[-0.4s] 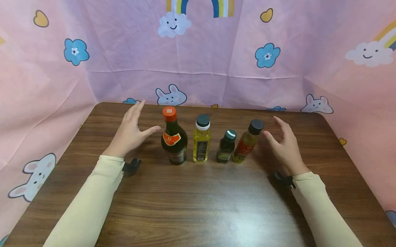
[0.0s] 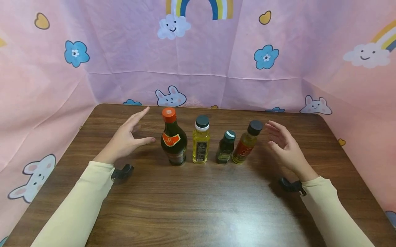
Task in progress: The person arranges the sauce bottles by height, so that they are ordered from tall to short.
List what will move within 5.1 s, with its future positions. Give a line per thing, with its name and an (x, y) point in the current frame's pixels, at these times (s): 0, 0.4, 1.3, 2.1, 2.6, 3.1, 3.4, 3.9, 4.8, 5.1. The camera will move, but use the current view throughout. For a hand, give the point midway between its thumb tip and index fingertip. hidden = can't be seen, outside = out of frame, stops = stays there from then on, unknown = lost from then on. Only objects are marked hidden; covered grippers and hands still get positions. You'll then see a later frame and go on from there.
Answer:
tall dark bottle with red cap: (174, 139) (174, 139) (174, 139) (172, 136) (167, 119) (172, 111) stops
left hand: (147, 123) (158, 135) (169, 143) (167, 139) (163, 122) (167, 113) (168, 112) (167, 111) (166, 111) (160, 107)
right hand: (261, 131) (247, 134) (241, 135) stops

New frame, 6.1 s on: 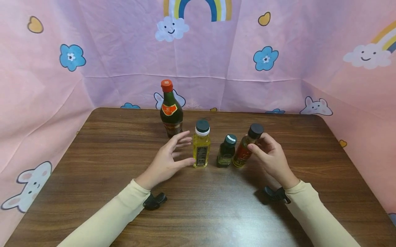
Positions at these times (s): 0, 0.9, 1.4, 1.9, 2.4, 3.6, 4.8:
square yellow oil bottle: (201, 145) (201, 146) (201, 145) (202, 143) (202, 130) (203, 119) (202, 119)
left hand: (186, 145) (193, 147) (193, 147) (194, 144) (195, 130) (195, 117) (194, 118)

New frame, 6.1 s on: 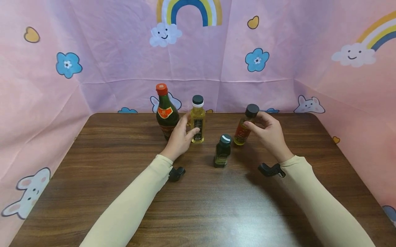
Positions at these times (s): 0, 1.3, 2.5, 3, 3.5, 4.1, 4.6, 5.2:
small dark green bottle: (222, 152) (222, 152) (222, 152) (222, 151) (222, 151) (222, 152) (231, 146) (246, 137)
red-labeled bottle with black cap: (245, 126) (226, 123) stops
right hand: (240, 119) (221, 116) (226, 136) (215, 145) (215, 145) (214, 145) (225, 139) (241, 129)

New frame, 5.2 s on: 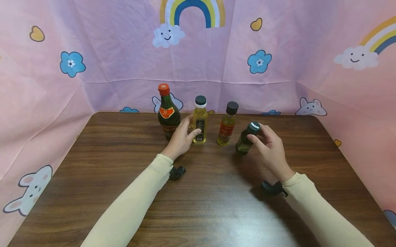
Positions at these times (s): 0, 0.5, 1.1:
small dark green bottle: (247, 139) (253, 131) (255, 130)
right hand: (243, 130) (248, 123) (249, 122)

